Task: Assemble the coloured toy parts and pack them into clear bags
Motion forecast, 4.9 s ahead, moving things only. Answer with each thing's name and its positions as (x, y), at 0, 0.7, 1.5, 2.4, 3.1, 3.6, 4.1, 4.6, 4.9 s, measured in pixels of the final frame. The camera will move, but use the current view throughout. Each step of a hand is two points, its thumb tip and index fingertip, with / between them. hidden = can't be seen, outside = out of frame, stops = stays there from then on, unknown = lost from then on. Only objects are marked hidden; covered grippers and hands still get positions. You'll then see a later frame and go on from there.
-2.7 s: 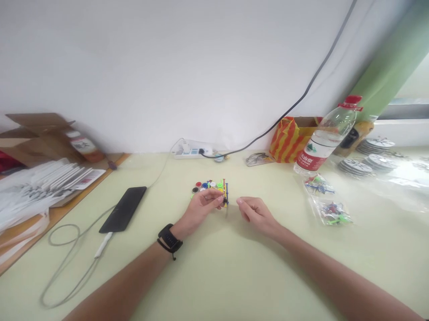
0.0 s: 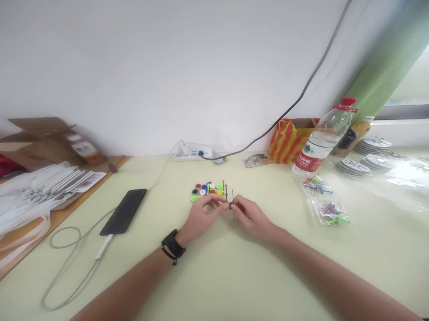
black toy spinner: (232, 206) (261, 184) (265, 190) stops
blue plastic pointer stick: (227, 193) (227, 193) (227, 195) (236, 195) (224, 202) (222, 209) (224, 210) (225, 211) (236, 209)
blue plastic disc: hidden hidden (219, 203) (215, 208) (225, 204) (226, 205) (227, 209) (227, 210) (232, 210)
left hand: (227, 206)/(227, 203) (215, 201)/(216, 197) (219, 207)/(221, 204) (216, 211)/(220, 208) (230, 211)/(227, 202) (231, 213)/(231, 203) (231, 212)/(232, 207) (231, 213)/(232, 210) (233, 219)/(235, 208)
right hand: (234, 206)/(238, 213) (265, 189)/(264, 191) (233, 209)/(226, 194) (243, 197)/(244, 200) (235, 203)/(232, 201) (235, 209)/(234, 209) (236, 205)/(235, 204) (235, 204)/(234, 205) (238, 197)/(237, 199)

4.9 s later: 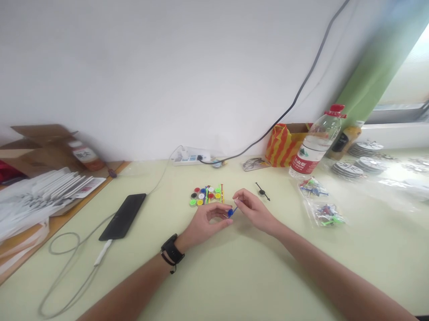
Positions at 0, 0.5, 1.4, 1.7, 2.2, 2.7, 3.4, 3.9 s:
blue plastic pointer stick: (233, 211) (227, 206) stops
blue plastic disc: (230, 213) (226, 205) (228, 207) (228, 208) (224, 205) (226, 208) (225, 203) (227, 207)
left hand: (231, 222)/(233, 211) (225, 210)/(225, 203) (227, 213)/(226, 205) (227, 214)/(226, 205) (224, 207)/(223, 202) (225, 209)/(225, 205) (222, 206)/(222, 199) (227, 212)/(226, 209)
right hand: (235, 200)/(235, 202) (236, 206)/(229, 195) (232, 206)/(237, 216) (230, 209)/(237, 218) (237, 209)/(236, 185) (236, 204)/(246, 213) (235, 208)/(242, 216) (234, 208)/(240, 217)

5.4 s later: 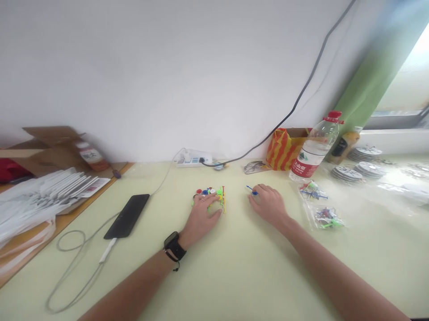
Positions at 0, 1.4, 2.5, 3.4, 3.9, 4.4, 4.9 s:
yellow plastic pointer stick: (223, 202) (223, 202) (223, 202) (223, 202) (227, 205) (227, 204) (232, 209)
left hand: (220, 210)/(221, 199) (219, 211)/(223, 200) (219, 211)/(223, 201) (226, 216)/(227, 198) (227, 219)/(227, 199) (222, 213)/(226, 201) (221, 208)/(226, 204)
right hand: (252, 197)/(253, 195) (251, 204)/(250, 195) (258, 202)/(258, 198) (256, 200)/(260, 179) (257, 199)/(259, 180) (251, 198)/(245, 194) (236, 220)/(229, 217)

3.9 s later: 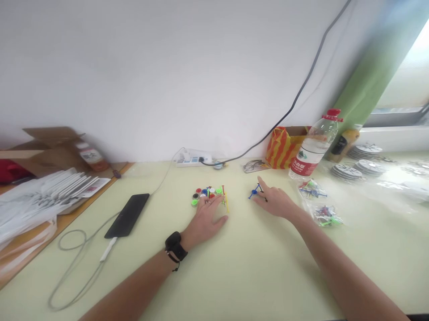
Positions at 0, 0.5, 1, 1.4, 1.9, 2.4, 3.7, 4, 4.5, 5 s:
yellow plastic pointer stick: (226, 203) (226, 202) (231, 208) (233, 211) (231, 218) (227, 212) (225, 212) (227, 214) (231, 216) (225, 210)
yellow plastic disc: hidden (220, 202) (220, 204) (221, 207) (221, 207) (221, 208) (226, 211) (227, 214) (231, 218) (225, 204)
left hand: (226, 217)/(226, 198) (222, 211)/(225, 200) (220, 207)/(225, 203) (224, 209)/(223, 208) (224, 210)/(225, 205) (219, 210)/(224, 206) (228, 216)/(230, 210) (229, 217)/(231, 214) (232, 221)/(233, 218) (224, 207)/(224, 200)
right hand: (256, 198)/(258, 178) (250, 196)/(245, 192) (235, 219)/(228, 215) (239, 210)/(239, 217) (238, 212)/(237, 218) (239, 210)/(236, 215) (235, 209)/(231, 207) (236, 211)/(229, 210) (236, 210)/(229, 209) (238, 206)/(229, 202)

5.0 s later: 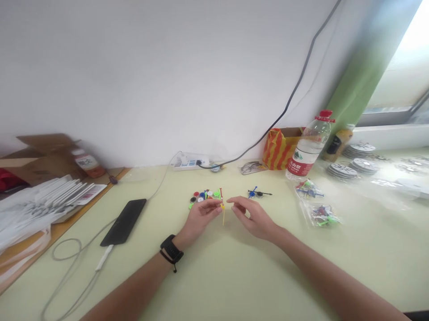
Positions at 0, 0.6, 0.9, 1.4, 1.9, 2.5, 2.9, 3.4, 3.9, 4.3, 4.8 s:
right hand: (235, 209)/(227, 205) (232, 210)/(240, 224) (231, 218)/(223, 207) (230, 216)/(235, 223) (231, 218)/(236, 223) (230, 218)/(233, 221) (234, 214)/(229, 201) (233, 213)/(230, 209) (231, 209)/(245, 218) (228, 216)/(232, 221) (232, 210)/(231, 193)

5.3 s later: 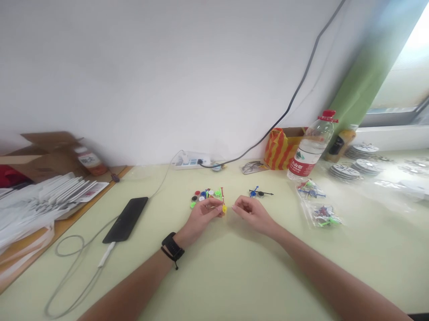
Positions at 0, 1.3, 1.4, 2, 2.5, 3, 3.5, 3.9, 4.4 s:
yellow plastic pointer stick: (225, 210) (268, 193) (268, 196) (262, 198) (258, 199) stops
yellow plastic disc: (225, 209) hidden hidden (261, 198) stops
left hand: (222, 208)/(223, 205) (230, 216)/(229, 215) (230, 217)/(229, 215) (230, 220)/(230, 217) (230, 221)/(230, 219) stops
right hand: (233, 206)/(239, 213) (262, 191)/(265, 196) (264, 194)/(268, 199) (264, 200)/(267, 203) (262, 199)/(260, 200) (262, 197)/(259, 203) (261, 198)/(259, 204) (276, 189)/(268, 187) (277, 195)/(267, 192)

